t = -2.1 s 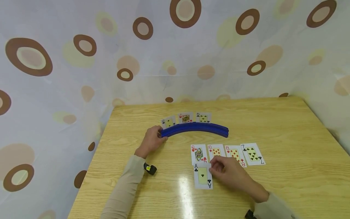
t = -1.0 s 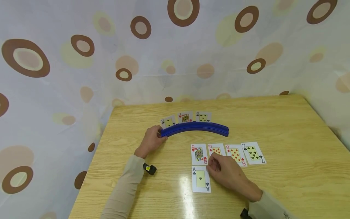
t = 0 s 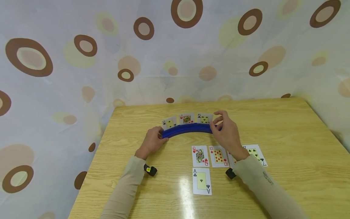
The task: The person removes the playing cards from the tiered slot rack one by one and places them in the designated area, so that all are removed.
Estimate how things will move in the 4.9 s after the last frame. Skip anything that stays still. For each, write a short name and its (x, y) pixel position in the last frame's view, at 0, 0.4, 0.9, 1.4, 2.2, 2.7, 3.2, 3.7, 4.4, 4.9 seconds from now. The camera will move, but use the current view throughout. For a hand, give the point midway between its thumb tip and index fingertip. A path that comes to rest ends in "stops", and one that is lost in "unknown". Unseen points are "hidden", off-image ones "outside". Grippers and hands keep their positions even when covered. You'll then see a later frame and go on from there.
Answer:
five of clubs card: (205, 120) (205, 121) (209, 124) (219, 140) (222, 159) (222, 174) (222, 179) stops
right hand: (214, 118) (213, 119) (218, 122) (228, 137) (231, 151) (231, 163) (229, 165) (228, 162) (216, 147) (205, 132)

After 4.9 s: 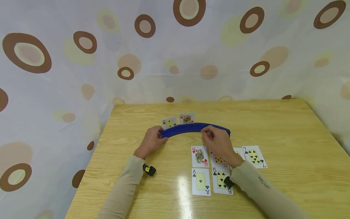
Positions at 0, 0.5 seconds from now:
right hand: (205, 132) (199, 117)

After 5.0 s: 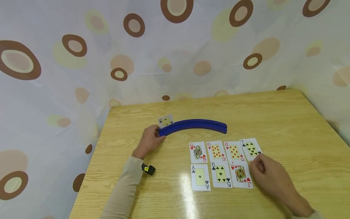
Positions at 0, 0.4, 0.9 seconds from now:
right hand: (253, 164) (248, 159) (228, 149)

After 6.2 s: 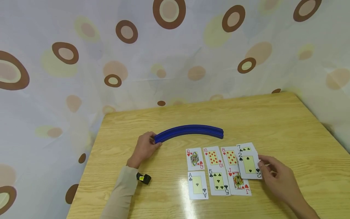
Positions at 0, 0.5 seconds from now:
black two card: (249, 165) (260, 177)
right hand: (259, 158) (269, 166)

